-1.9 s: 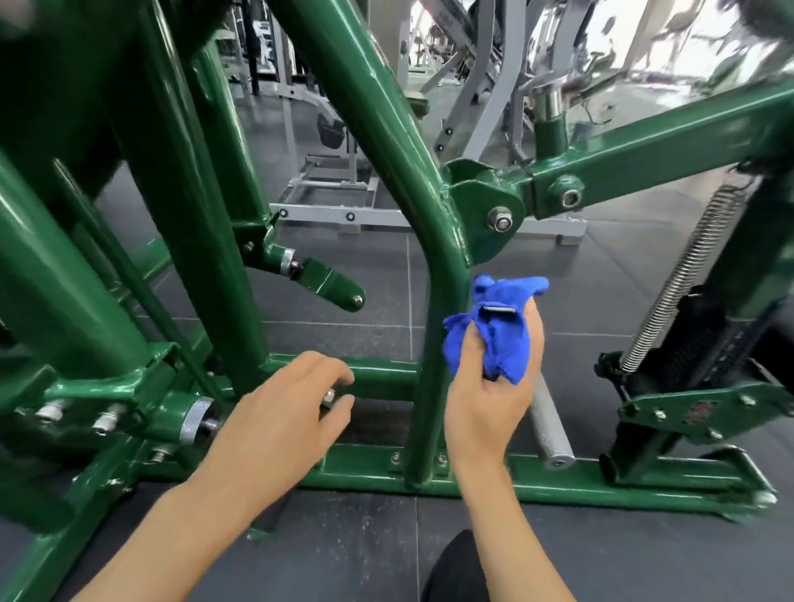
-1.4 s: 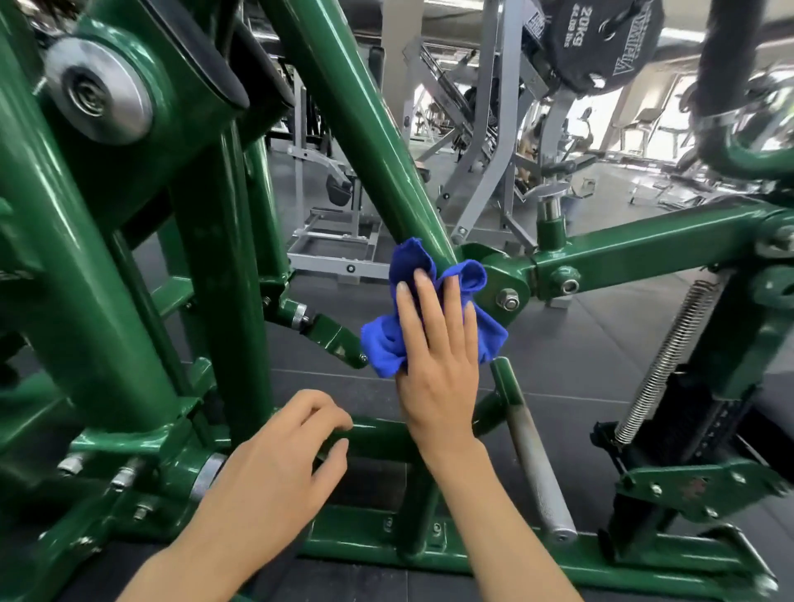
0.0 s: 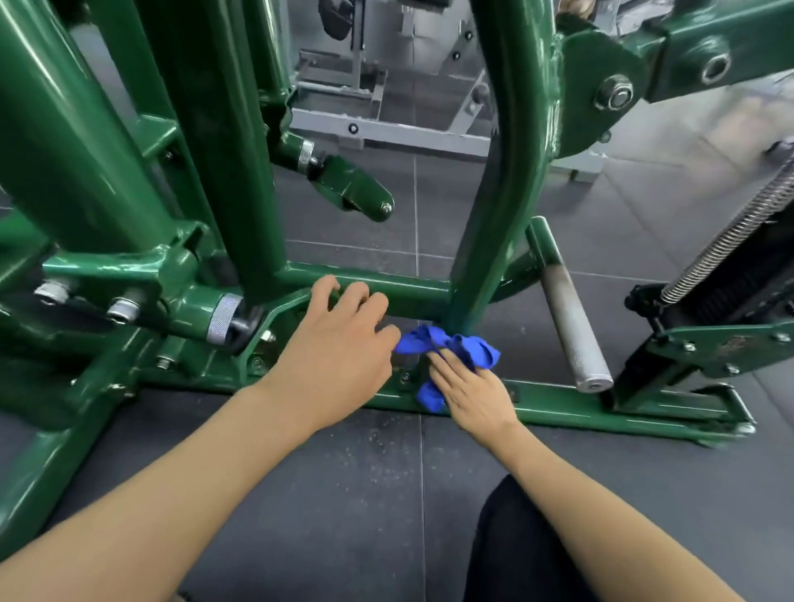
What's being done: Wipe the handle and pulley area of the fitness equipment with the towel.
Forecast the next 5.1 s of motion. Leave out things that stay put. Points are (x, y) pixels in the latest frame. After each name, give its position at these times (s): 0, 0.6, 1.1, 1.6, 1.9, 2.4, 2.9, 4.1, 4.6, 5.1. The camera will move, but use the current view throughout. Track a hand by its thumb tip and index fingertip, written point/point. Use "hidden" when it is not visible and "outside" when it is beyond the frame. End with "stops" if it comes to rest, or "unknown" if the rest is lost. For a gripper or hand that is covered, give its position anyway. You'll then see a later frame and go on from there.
blue towel: (447, 357) (430, 381) (417, 386) (421, 374) (420, 371) (415, 378) (414, 378) (414, 383) (424, 391) (418, 380)
left hand: (379, 346)/(368, 348) (369, 356)/(360, 355) stops
right hand: (455, 395)/(444, 381) (429, 410)/(410, 388) (410, 415)/(387, 402) (417, 399)/(404, 378) (412, 402)/(395, 373) (410, 408)/(397, 385) (403, 400)/(401, 387) (399, 408)/(401, 397) (410, 408)/(406, 396) (411, 414)/(400, 391)

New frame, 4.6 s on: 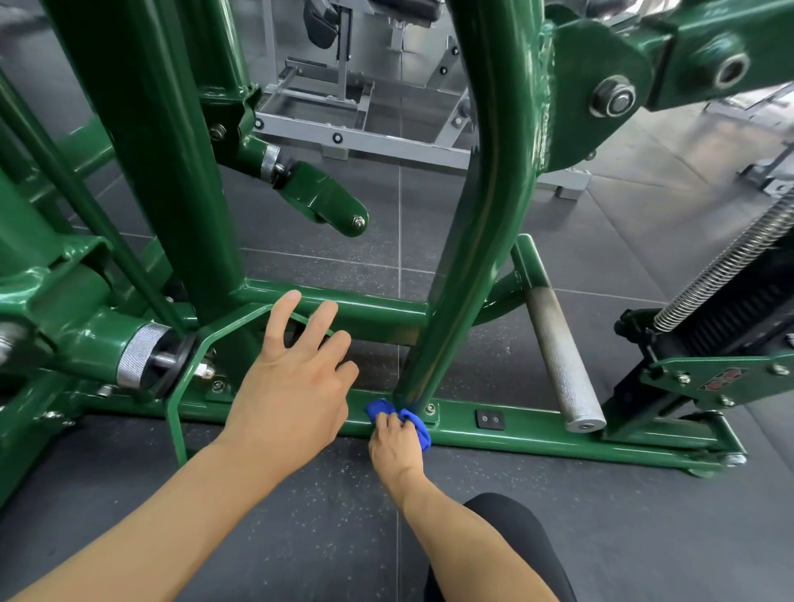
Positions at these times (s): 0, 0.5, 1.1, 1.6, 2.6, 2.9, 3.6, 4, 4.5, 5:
blue towel: (401, 420) (395, 408) (416, 365) (473, 362) (427, 419) (420, 423) (417, 407) (472, 352) (531, 249) (582, 177)
left hand: (328, 385)/(320, 385) (332, 388)/(324, 388) (335, 383)/(321, 385) (332, 390)/(321, 391) (334, 387)/(321, 389) (332, 386)/(320, 388) (332, 384)/(322, 385) (333, 387)/(323, 388) (450, 364)/(446, 316) (529, 202)/(528, 152)
right hand: (385, 439)/(382, 425) (386, 446)/(375, 420) (434, 374)/(410, 352) (463, 357)/(457, 355) (429, 408)/(439, 406) (424, 412)/(417, 405) (436, 392)/(424, 393) (469, 354)/(475, 330) (512, 274)/(511, 245) (567, 179)/(587, 163)

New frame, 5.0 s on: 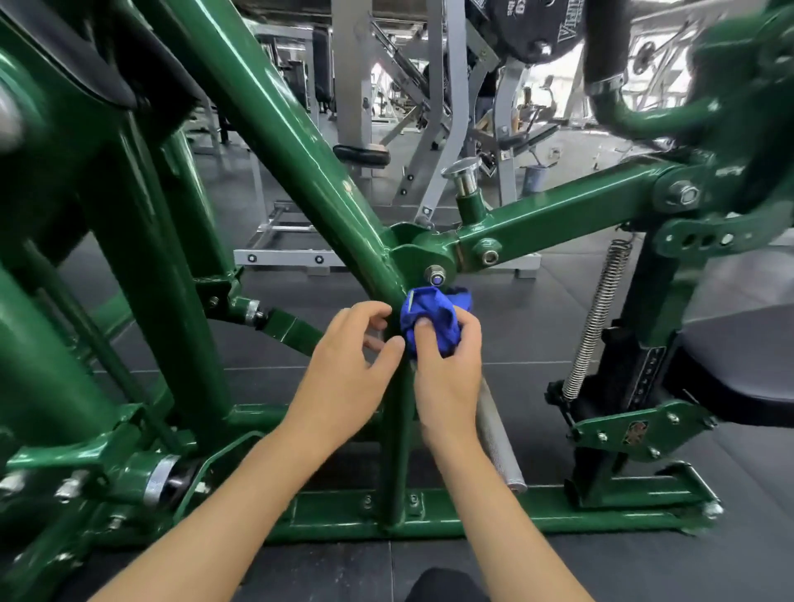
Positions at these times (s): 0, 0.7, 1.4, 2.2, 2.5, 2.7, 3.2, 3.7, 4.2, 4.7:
blue towel: (433, 318) (460, 299) (439, 226) (523, 196) (554, 195) (549, 203) (536, 195) (572, 187) (590, 217) (533, 266)
left hand: (397, 341)/(393, 311) (436, 306)/(445, 276) (387, 270)/(408, 234) (472, 258)/(483, 199) (489, 255)/(523, 192) (499, 248)/(518, 210) (517, 228)/(518, 217) (547, 227)/(559, 211) (501, 271)/(526, 214) (491, 264)/(536, 203)
right hand: (424, 320)/(434, 309) (449, 293)/(458, 281) (426, 272)/(415, 240) (532, 230)/(526, 202) (540, 242)/(578, 179) (542, 241)/(560, 190) (542, 230)/(549, 189) (564, 251)/(585, 195) (572, 263)/(614, 223) (495, 284)/(527, 262)

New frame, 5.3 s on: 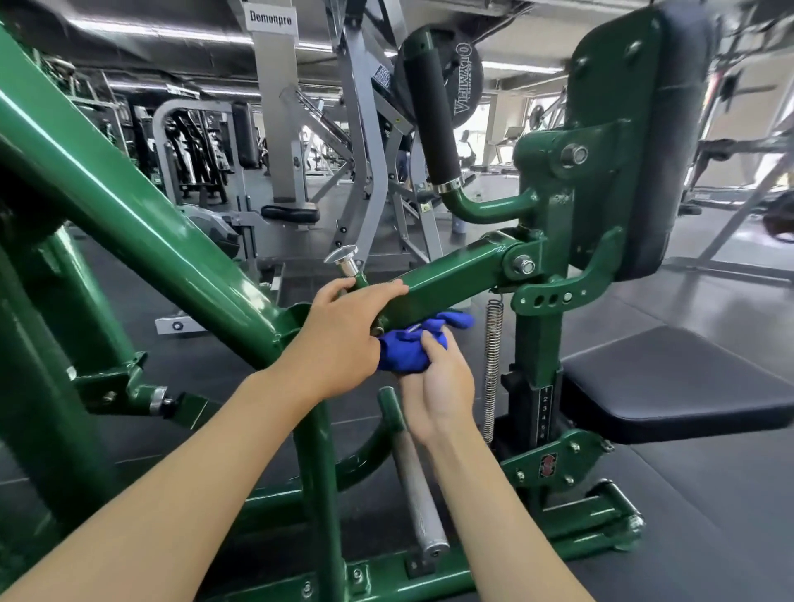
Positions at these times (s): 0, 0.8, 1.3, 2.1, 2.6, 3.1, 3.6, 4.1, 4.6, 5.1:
blue towel: (418, 343) (547, 196) (529, 235) (548, 352) (538, 374) (526, 413) (535, 447) (526, 465) (513, 488) (541, 495)
left hand: (360, 329)/(406, 275) (406, 317)/(394, 318) (410, 306)/(396, 313) (412, 366)/(410, 306) (414, 447)/(425, 412) (486, 475)/(489, 436) (504, 492)/(506, 463) (476, 489)/(488, 472) (465, 490)/(474, 485) (476, 490)/(490, 476)
right hand: (421, 336)/(416, 314) (543, 244)/(570, 199) (544, 273)/(547, 233) (554, 376)/(563, 331) (534, 412)/(563, 362) (538, 453)/(545, 407) (545, 468)/(554, 442) (516, 474)/(532, 456) (508, 495)/(522, 481) (547, 501)/(556, 494)

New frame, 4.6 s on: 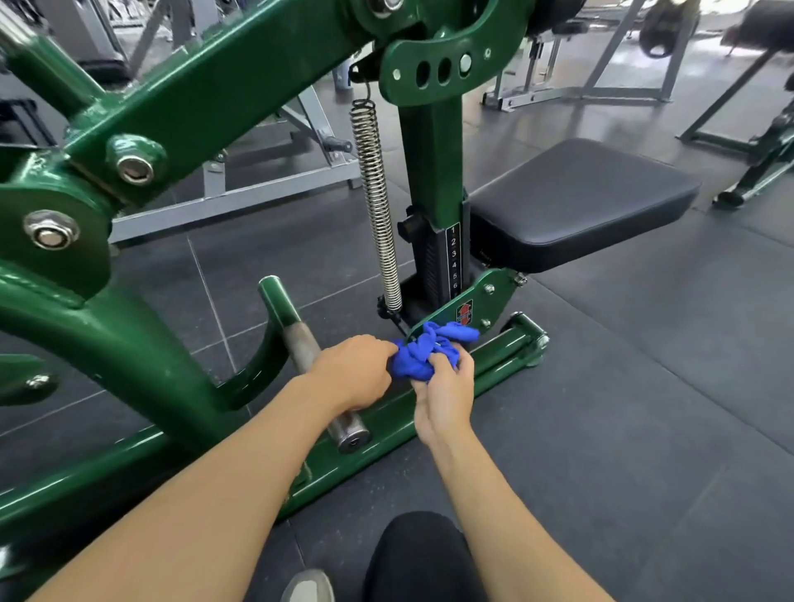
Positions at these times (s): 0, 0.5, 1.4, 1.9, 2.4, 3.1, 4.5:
blue towel: (431, 349) (461, 345) (498, 298) (509, 297) (492, 303) (444, 331) (442, 348)
left hand: (378, 367)/(389, 357) (390, 364)/(405, 344) (417, 382)/(423, 317) (416, 374)/(424, 314) (421, 365)/(427, 310) (420, 361)/(421, 312) (414, 364)/(425, 310)
right hand: (426, 357)/(440, 338) (466, 350)/(475, 340) (509, 302)/(517, 277) (529, 297)/(545, 276) (506, 316)/(518, 286) (440, 356)/(453, 315) (446, 349)/(455, 338)

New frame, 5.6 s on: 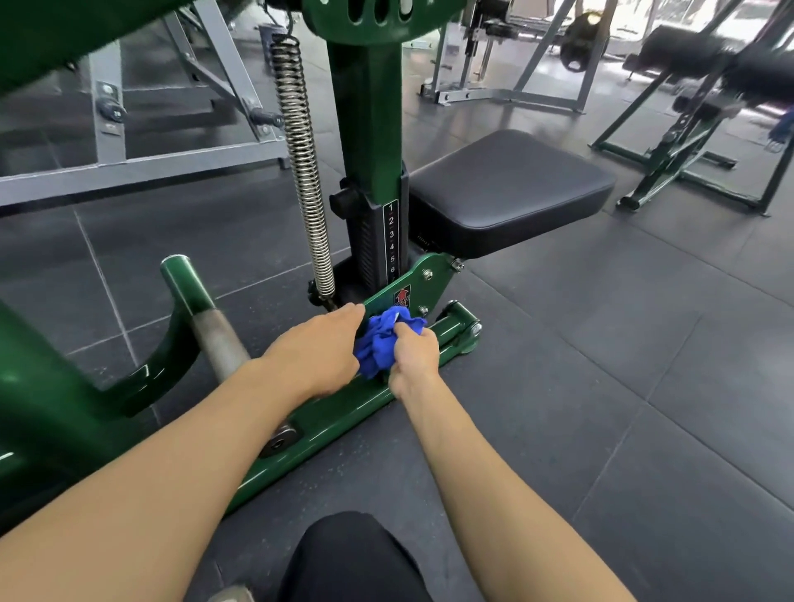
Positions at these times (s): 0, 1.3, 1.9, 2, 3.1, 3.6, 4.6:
blue towel: (386, 339) (381, 325) (382, 322) (384, 328) (411, 338) (396, 356) (439, 289)
left hand: (345, 352)/(359, 312) (344, 342)/(361, 312) (345, 340)/(362, 308) (346, 342)/(360, 304) (347, 343)/(362, 297) (350, 350)/(362, 294) (420, 292)/(415, 284)
right hand: (391, 332)/(390, 329) (387, 321)/(393, 310) (384, 318)/(390, 305) (394, 323)/(398, 313) (413, 332)/(417, 328) (394, 361)/(391, 349) (469, 287)/(432, 271)

